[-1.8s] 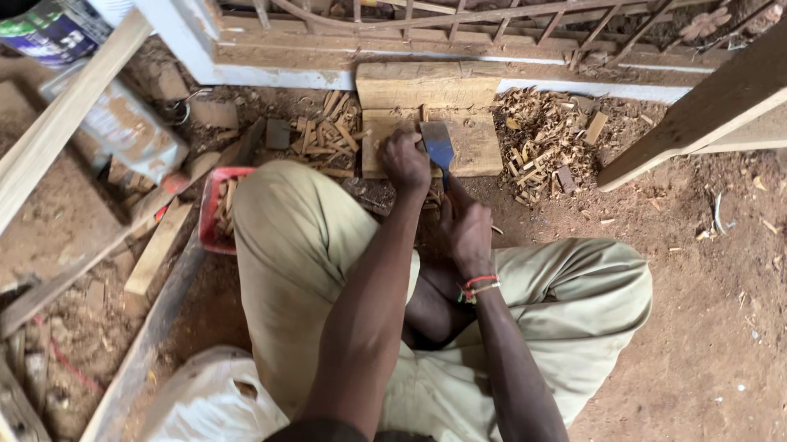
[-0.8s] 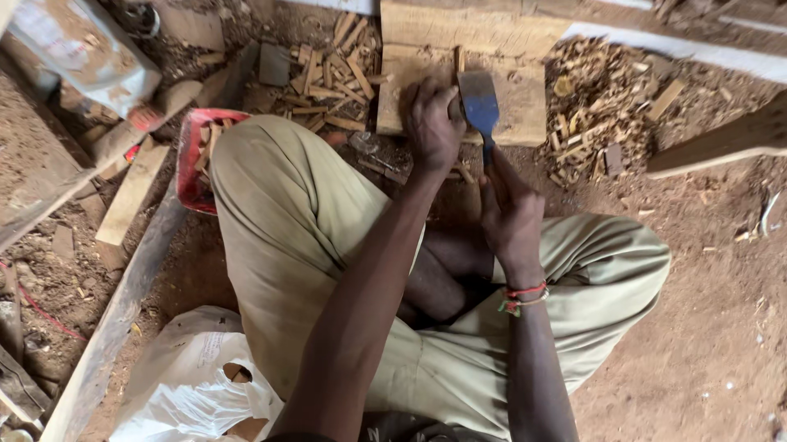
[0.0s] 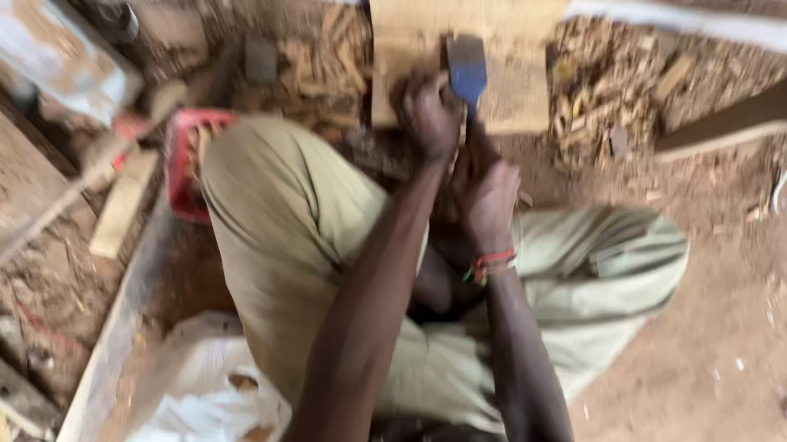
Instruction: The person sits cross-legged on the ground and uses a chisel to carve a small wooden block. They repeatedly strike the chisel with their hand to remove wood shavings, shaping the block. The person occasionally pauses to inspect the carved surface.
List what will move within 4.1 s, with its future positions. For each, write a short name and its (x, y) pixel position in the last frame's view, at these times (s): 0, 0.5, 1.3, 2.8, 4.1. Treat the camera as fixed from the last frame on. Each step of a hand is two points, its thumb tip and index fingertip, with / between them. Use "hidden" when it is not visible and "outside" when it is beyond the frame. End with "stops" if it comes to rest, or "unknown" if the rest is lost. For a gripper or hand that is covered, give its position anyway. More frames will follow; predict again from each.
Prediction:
wide blue chisel with wooden handle: (472, 107) (476, 113) (494, 123) (535, 133) (503, 144)
small narrow wooden block: (448, 49) (451, 51) (443, 60) (433, 50) (444, 69)
left hand: (447, 84)/(448, 70) (444, 85)/(448, 84) (432, 81)/(438, 64) (430, 49)/(427, 51) (446, 89)/(441, 83)
right hand: (466, 148)/(475, 115) (474, 146)/(479, 117) (500, 165)/(503, 139) (528, 172)/(543, 142) (499, 183)/(514, 151)

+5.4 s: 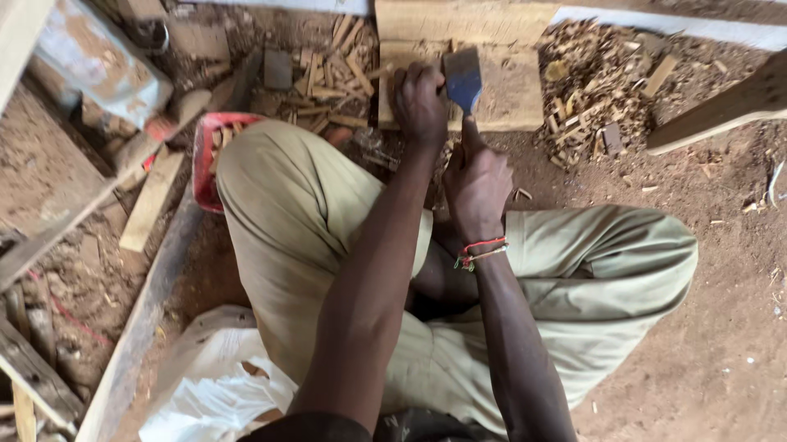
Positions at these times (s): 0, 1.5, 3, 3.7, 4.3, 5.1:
wide blue chisel with wooden handle: (469, 113) (469, 118) (466, 77) (471, 86) (466, 83) (485, 110)
small narrow wooden block: (451, 52) (445, 46) (450, 22) (444, 39) (443, 38) (451, 50)
left hand: (434, 85)/(436, 80) (444, 84)/(438, 74) (449, 62)/(441, 61) (446, 71)/(442, 71) (444, 75)/(444, 72) (453, 72)/(448, 76)
right hand: (462, 155)/(466, 121) (469, 140)/(473, 117) (463, 109)/(462, 83) (473, 105)/(477, 83) (464, 115)/(470, 87) (485, 145)/(500, 111)

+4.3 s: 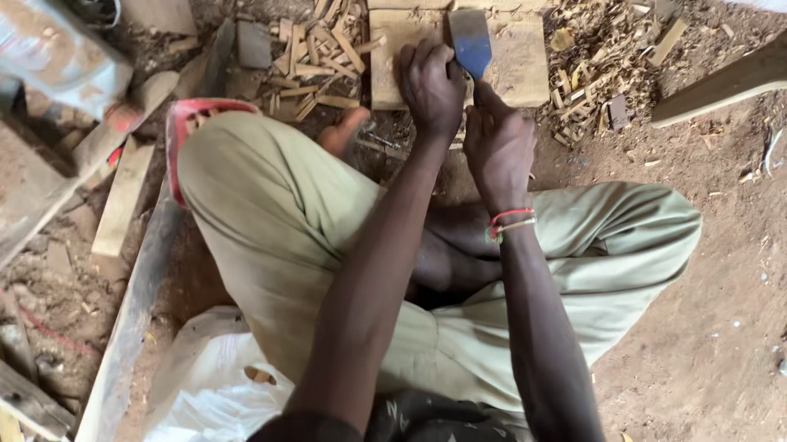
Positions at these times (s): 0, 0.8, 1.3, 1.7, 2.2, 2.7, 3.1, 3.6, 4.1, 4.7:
wide blue chisel with wooden handle: (477, 81) (500, 115) (497, 112) (493, 107) (473, 98) (474, 84) (468, 86) (463, 92) (520, 90) (505, 98)
small narrow wooden block: (449, 25) (455, 36) (441, 22) (440, 32) (437, 28) (438, 29) (437, 31) (435, 34) (457, 34) (448, 40)
left hand: (450, 66)/(449, 64) (457, 61)/(453, 65) (440, 58)/(437, 51) (430, 63)/(433, 46) (429, 58)/(431, 57) (434, 62)/(434, 50) (443, 65)/(433, 53) (434, 67)/(435, 52) (451, 57)/(444, 39) (450, 55)/(442, 55)
right hand: (474, 117)/(480, 85) (499, 154)/(515, 114) (497, 151)/(508, 118) (494, 147)/(505, 113) (472, 140)/(483, 110) (477, 119)/(484, 88) (467, 130)/(474, 96) (460, 127)/(469, 98) (521, 120)/(529, 97) (506, 131)/(515, 104)

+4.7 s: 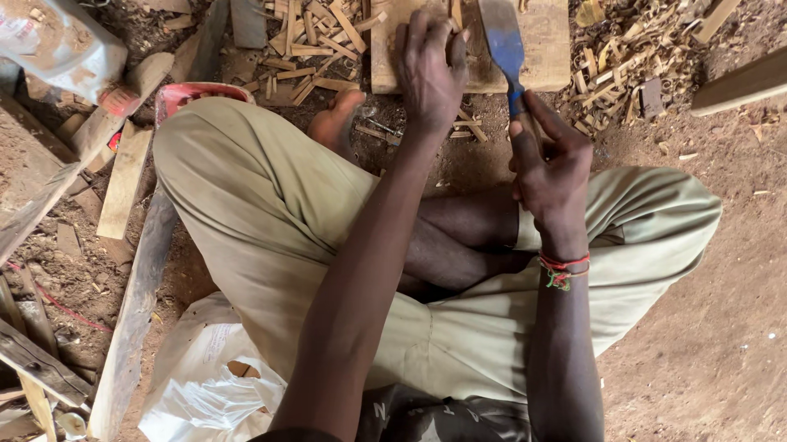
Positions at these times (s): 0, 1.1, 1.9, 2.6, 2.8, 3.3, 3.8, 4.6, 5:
wide blue chisel with wooden handle: (514, 86) (487, 84) (528, 87) (499, 91) (488, 75) (503, 84) (495, 72) stops
left hand: (459, 31)/(450, 31) (459, 52)/(447, 27) (465, 34)/(454, 26) (453, 45)/(454, 34) (454, 55)/(453, 32) (470, 29)/(459, 22) (462, 34)/(452, 29) (471, 37)/(454, 41) (462, 35)/(454, 37)
right hand: (513, 125)/(526, 93) (487, 121)/(499, 88) (525, 118)/(540, 85) (498, 135)/(511, 99) (487, 115)/(497, 79) (503, 125)/(519, 89) (493, 119)/(504, 79) (502, 118)/(515, 85) (500, 114)/(503, 78)

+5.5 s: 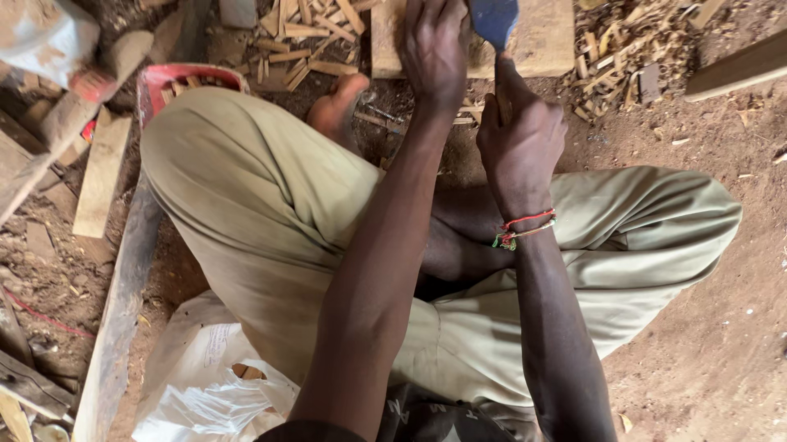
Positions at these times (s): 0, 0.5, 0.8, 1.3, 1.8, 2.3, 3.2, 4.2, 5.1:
wide blue chisel with wooden handle: (500, 53) (498, 55) (515, 61) (514, 60) (515, 58) (502, 50) (497, 49) (530, 67) (520, 71)
left hand: (460, 7)/outside (470, 8)/(459, 13) (475, 10)/(460, 10) (475, 2)/(464, 4) (469, 10)/outside (470, 6)/(464, 1) outside (477, 6)/(461, 12) (475, 14)/(467, 15)
right hand: (503, 91)/(503, 53) (506, 92)/(528, 52) (515, 113)/(528, 74) (511, 111)/(529, 70) (503, 106)/(531, 65) (492, 108)/(511, 66) (485, 85)/(513, 51) (519, 128)/(547, 73) (514, 114)/(531, 73)

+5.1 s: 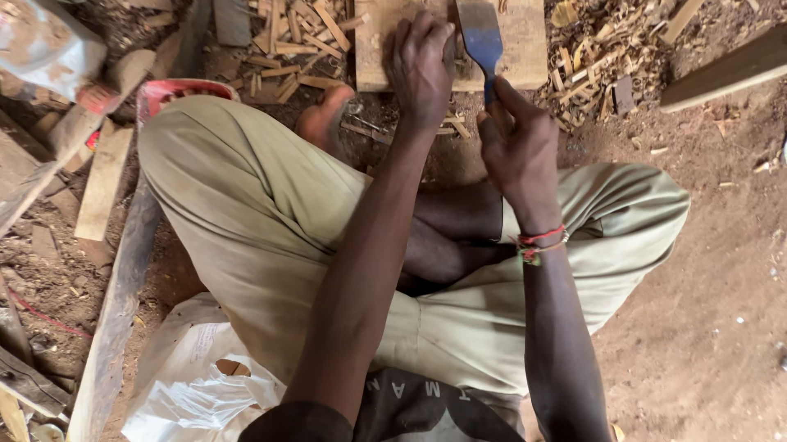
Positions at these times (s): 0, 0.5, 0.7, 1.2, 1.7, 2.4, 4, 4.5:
wide blue chisel with wooden handle: (489, 77) (474, 67) (472, 68) (519, 76) (492, 68) (472, 57) (496, 25) (525, 80)
small narrow wooden block: (451, 12) (446, 17) (449, 15) (456, 9) (451, 9) hidden hidden (476, 17)
left hand: (453, 30)/(445, 30) (450, 31)/(446, 28) (444, 28)/(443, 27) (449, 36)/(443, 39) (456, 27)/(449, 28) (454, 39)/(452, 33) (480, 20)/(472, 12) (471, 53)/(461, 13)
right hand: (486, 116)/(500, 79) (473, 96)/(484, 56) (470, 104)/(478, 63) (514, 111)/(524, 74) (493, 110)/(502, 72) (472, 94)/(485, 63) (487, 63)/(502, 30) (520, 116)/(538, 82)

